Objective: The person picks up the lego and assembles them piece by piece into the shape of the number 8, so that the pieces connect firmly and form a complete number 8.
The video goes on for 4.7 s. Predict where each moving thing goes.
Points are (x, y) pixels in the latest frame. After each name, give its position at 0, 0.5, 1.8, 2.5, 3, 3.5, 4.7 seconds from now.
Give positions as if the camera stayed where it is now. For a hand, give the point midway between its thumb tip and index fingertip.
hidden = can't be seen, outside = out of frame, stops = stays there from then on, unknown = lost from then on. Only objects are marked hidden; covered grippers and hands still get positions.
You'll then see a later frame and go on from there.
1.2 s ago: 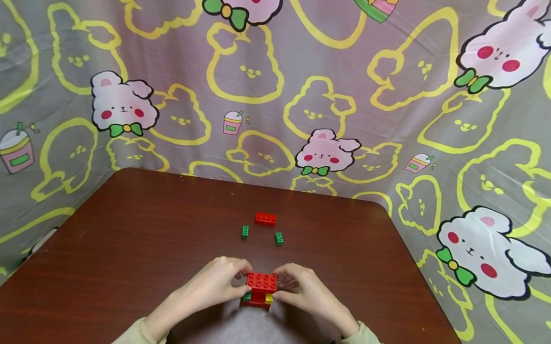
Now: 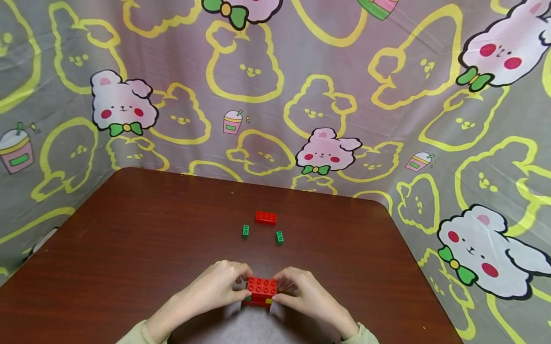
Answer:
left hand: (250, 289) (250, 290) (249, 290) (249, 291) (249, 293) (250, 293) (246, 265)

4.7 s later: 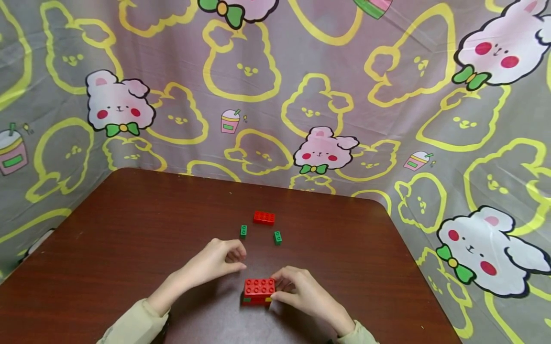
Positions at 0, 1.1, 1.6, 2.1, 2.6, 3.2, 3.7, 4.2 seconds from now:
left hand: (244, 265) (244, 237) (244, 232) (244, 228) (244, 228) stops

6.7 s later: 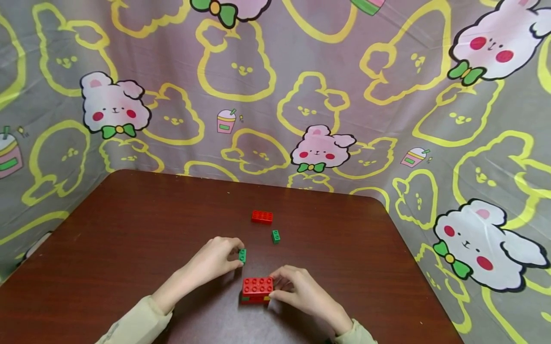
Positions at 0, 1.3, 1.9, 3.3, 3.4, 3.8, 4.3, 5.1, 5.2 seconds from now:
small green lego brick: (242, 255) (242, 273) (246, 278) (247, 283) stops
left hand: (242, 258) (242, 275) (246, 282) (248, 287) stops

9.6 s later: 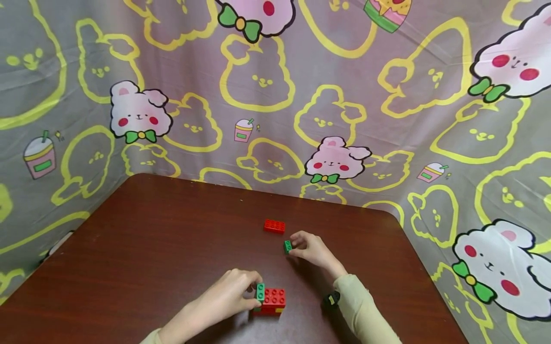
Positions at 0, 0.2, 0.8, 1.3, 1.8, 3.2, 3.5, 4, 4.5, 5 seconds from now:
small green lego brick: (288, 247) (288, 246) (288, 246) (288, 247) (290, 248) (290, 264) (289, 267) (290, 272) (289, 274) (291, 278)
right hand: (290, 247) (289, 246) (288, 248) (288, 248) (290, 251) (289, 266) (288, 270) (289, 275) (288, 278) (289, 281)

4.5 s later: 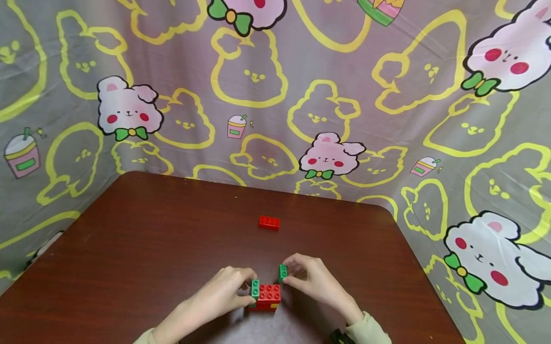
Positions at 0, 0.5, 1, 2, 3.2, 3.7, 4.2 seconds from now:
small green lego brick: (282, 272) (284, 276) (282, 280) (279, 286) stops
right hand: (282, 276) (283, 279) (281, 284) (278, 288) stops

